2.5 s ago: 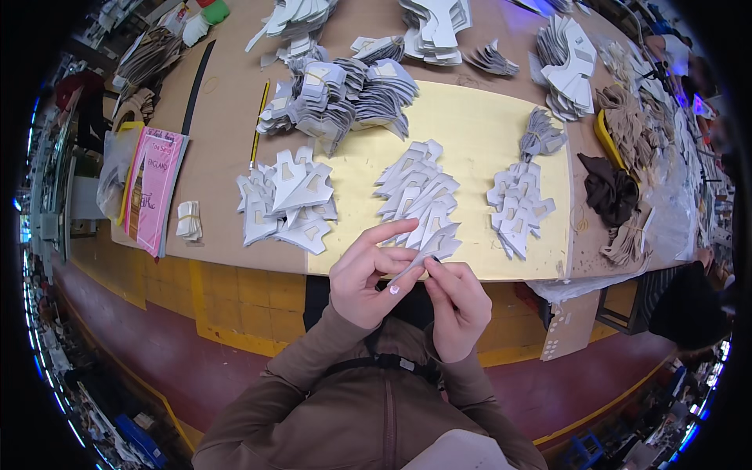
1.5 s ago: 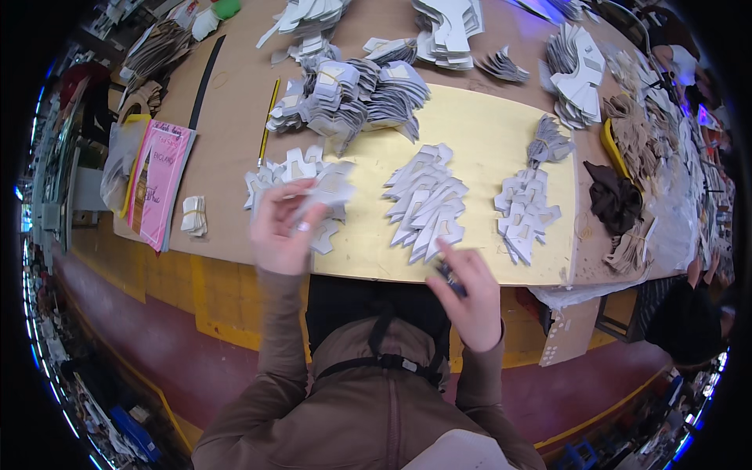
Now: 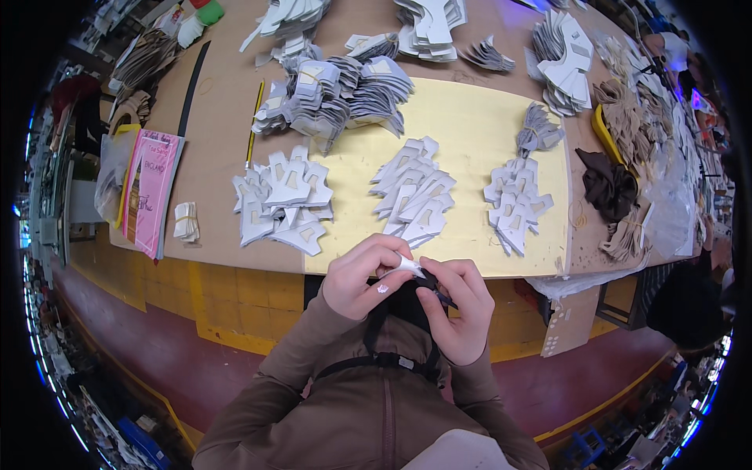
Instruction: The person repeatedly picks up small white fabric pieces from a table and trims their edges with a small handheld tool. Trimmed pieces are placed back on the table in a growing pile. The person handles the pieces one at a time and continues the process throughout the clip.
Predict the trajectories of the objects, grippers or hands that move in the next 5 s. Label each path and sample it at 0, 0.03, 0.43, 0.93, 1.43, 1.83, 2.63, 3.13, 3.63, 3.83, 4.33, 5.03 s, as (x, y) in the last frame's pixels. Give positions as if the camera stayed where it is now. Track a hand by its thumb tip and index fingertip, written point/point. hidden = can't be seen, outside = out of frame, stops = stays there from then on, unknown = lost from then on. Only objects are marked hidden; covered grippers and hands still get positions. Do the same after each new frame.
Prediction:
small dark thread snips: (435, 288) (435, 288) (435, 275) (435, 272) (422, 275) (433, 265) (473, 249) (479, 248) (445, 259) (447, 273) (448, 277) hidden
white fabric cutout piece: (407, 268) (406, 268) (409, 261) (424, 240) (416, 239) (369, 222) (288, 185) stops
white fabric cutout piece: hidden hidden hidden hidden hidden (421, 222) (432, 230) (420, 238) (414, 258) (410, 253) (413, 274) (403, 281)
left hand: (404, 273)/(397, 267) (404, 274)/(397, 267) (406, 270)/(400, 261) (414, 264)/(403, 257) (404, 252)/(399, 247) (354, 235)/(349, 230) (414, 261)/(414, 238) (417, 254)/(406, 244) (407, 277)/(401, 268) (392, 263)/(395, 255) (404, 274)/(406, 267) (402, 277)/(404, 280)
right hand: (425, 289)/(425, 261) (425, 289)/(424, 261) (424, 282)/(428, 251) (427, 279)/(423, 253) (413, 291)/(404, 270) (427, 280)/(426, 245) (457, 242)/(462, 238) (462, 244)/(465, 231) (425, 260)/(421, 247) (419, 266)/(425, 247) (428, 268)/(427, 258) (424, 286)/(414, 268)

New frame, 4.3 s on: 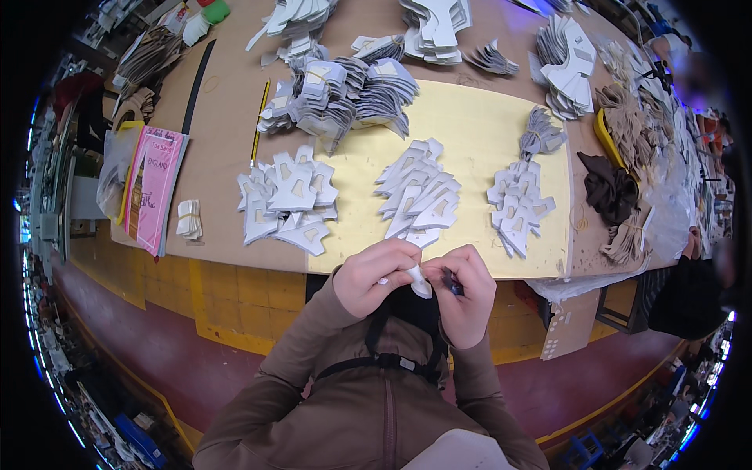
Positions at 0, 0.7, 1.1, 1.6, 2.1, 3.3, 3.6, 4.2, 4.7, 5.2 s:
small dark thread snips: (451, 282) hidden hidden (432, 280) (442, 277) (438, 280) (437, 280) (428, 292) stops
white fabric cutout piece: (417, 278) (407, 285) (416, 277) (415, 264) (417, 258) (400, 231) (403, 270) (400, 280) stops
left hand: (408, 278)/(410, 271) (406, 281)/(407, 285) (408, 280)/(408, 271) (409, 278)/(404, 269) (410, 282)/(405, 274) (394, 252)/(388, 245) (398, 266)/(394, 263) (399, 276)/(395, 274) stops
right hand: (431, 272)/(430, 263) (428, 290)/(418, 272) (441, 282)/(443, 266) (429, 284)/(427, 263) (427, 285)/(427, 267) (419, 301)/(402, 277) (438, 286)/(432, 258) (421, 299)/(412, 271) (420, 299)/(414, 276) (423, 303)/(415, 278)

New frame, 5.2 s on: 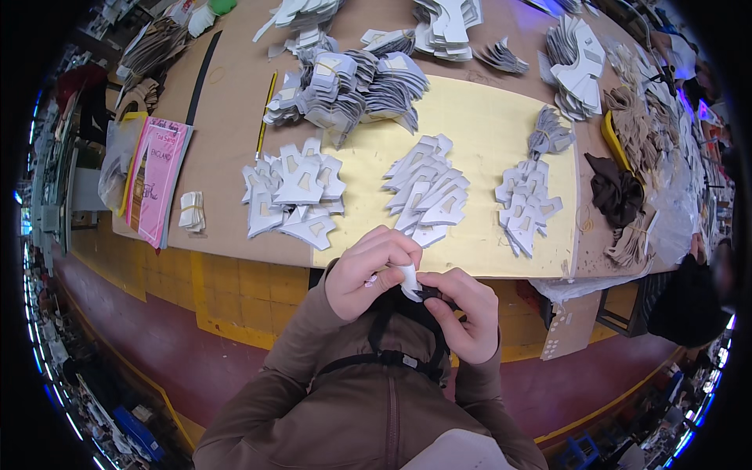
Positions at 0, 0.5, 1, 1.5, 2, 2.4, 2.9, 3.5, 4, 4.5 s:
small dark thread snips: (435, 294) (434, 294) (435, 292) (453, 303) (460, 283) (429, 303) hidden hidden hidden hidden
white fabric cutout piece: (408, 281) (407, 283) (408, 280) (415, 277) (421, 278) (405, 265) (384, 237) (285, 179) stops
white fabric cutout piece: hidden hidden hidden hidden hidden hidden (422, 238) (422, 238) (434, 230) (437, 229)
left hand: (408, 277)/(402, 275) (409, 279)/(402, 276) (409, 276)/(403, 272) (411, 277)/(409, 271) (412, 277)/(413, 271) (412, 269)/(405, 263) (386, 242)/(378, 236) (278, 204)/(262, 184) (438, 224)/(439, 200) (433, 233)/(434, 221)
right hand: (429, 301)/(422, 275) (426, 302)/(421, 279) (422, 298)/(422, 272) (423, 291)/(430, 274) (435, 276)/(438, 273) (411, 287)/(416, 276) (454, 301)/(454, 291) outside outside outside

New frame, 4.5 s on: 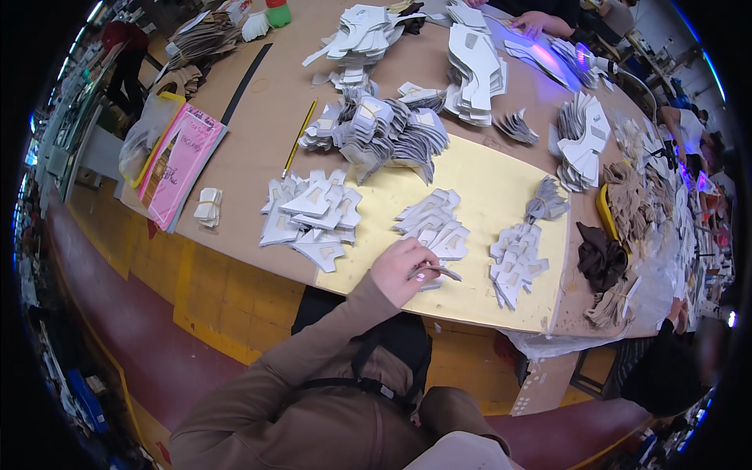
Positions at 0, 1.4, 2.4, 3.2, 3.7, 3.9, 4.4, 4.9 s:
small dark thread snips: hidden (454, 298) (432, 315) (435, 313) (427, 300) (428, 300) (426, 324) (415, 310)
white fabric cutout piece: (435, 271) (415, 285) (412, 298) (416, 297) (409, 295) (419, 286) (427, 283) (419, 276)
left hand: (430, 275)/(433, 265) (405, 289)/(402, 281) (408, 303)/(403, 295) (410, 299)/(400, 292) (410, 300)/(403, 291) (409, 300)/(400, 294) (411, 293)/(409, 285) (404, 285)/(406, 278)
right hand: outside (443, 296)/(451, 274) (424, 319)/(428, 292) (422, 317)/(435, 290) (417, 314)/(423, 292) (419, 313)/(425, 292) (429, 314)/(427, 289) (410, 327)/(398, 298)

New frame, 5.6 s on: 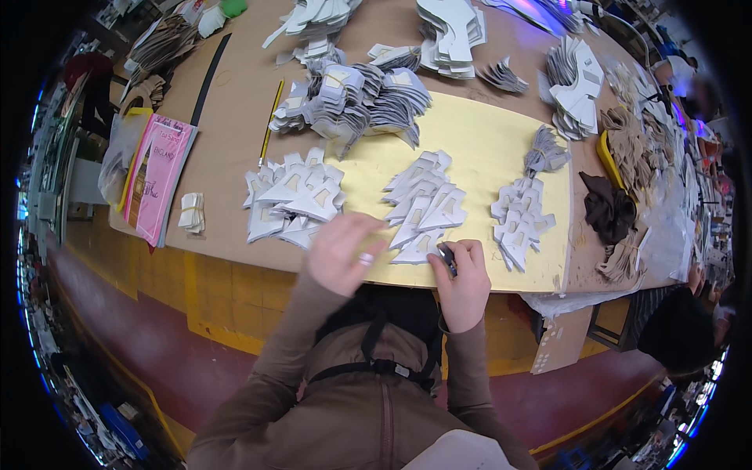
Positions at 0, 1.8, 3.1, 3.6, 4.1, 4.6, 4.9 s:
small dark thread snips: (448, 258) (433, 294) (437, 286) (413, 283) (471, 232) (484, 273) (474, 270)
white fabric cutout piece: (419, 248) (410, 277) (428, 260) (427, 258) (364, 229) (303, 201) (303, 201)
white fabric cutout piece: (447, 210) (447, 210) (447, 210) (447, 210) (447, 210) (441, 263) (432, 260)
left hand: (378, 250)/(377, 224) (409, 288)/(407, 277) (421, 284)/(421, 271) (403, 265)/(408, 253) (292, 203)/(283, 190) (423, 271)/(420, 254) (415, 277)/(413, 270)
right hand: (434, 257)/(446, 242) (423, 298)/(430, 267) (432, 298)/(432, 274) (409, 300)/(398, 271) (458, 228)/(474, 204) (459, 271)/(461, 269) (453, 265)/(467, 245)

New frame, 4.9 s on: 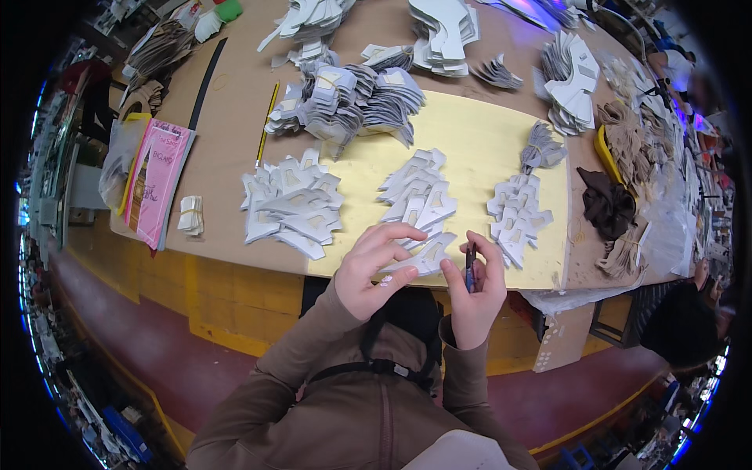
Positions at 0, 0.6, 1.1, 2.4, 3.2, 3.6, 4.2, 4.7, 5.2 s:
small dark thread snips: (470, 268) (413, 282) (413, 288) (448, 274) (439, 285) (425, 283) (438, 278) (426, 291) (427, 286)
white fabric cutout piece: (425, 257) (403, 272) (402, 277) (415, 268) (413, 254) (405, 264) (414, 265) (404, 274) (406, 272)
left hand: (411, 276)/(409, 268) (392, 278)/(392, 279) (392, 282)/(397, 286) (401, 278)/(400, 271) (400, 272)/(395, 266) (400, 276)/(395, 270) (405, 286)/(404, 279) (401, 284)/(395, 277) (401, 284)/(401, 277)
right hand: (449, 263)/(462, 243) (417, 289)/(411, 265) (417, 295)/(411, 275) (428, 267)/(433, 244) (427, 286)/(434, 255) (418, 287)/(422, 260) (427, 285)/(434, 259) (420, 295)/(424, 268) (417, 292)/(425, 265)

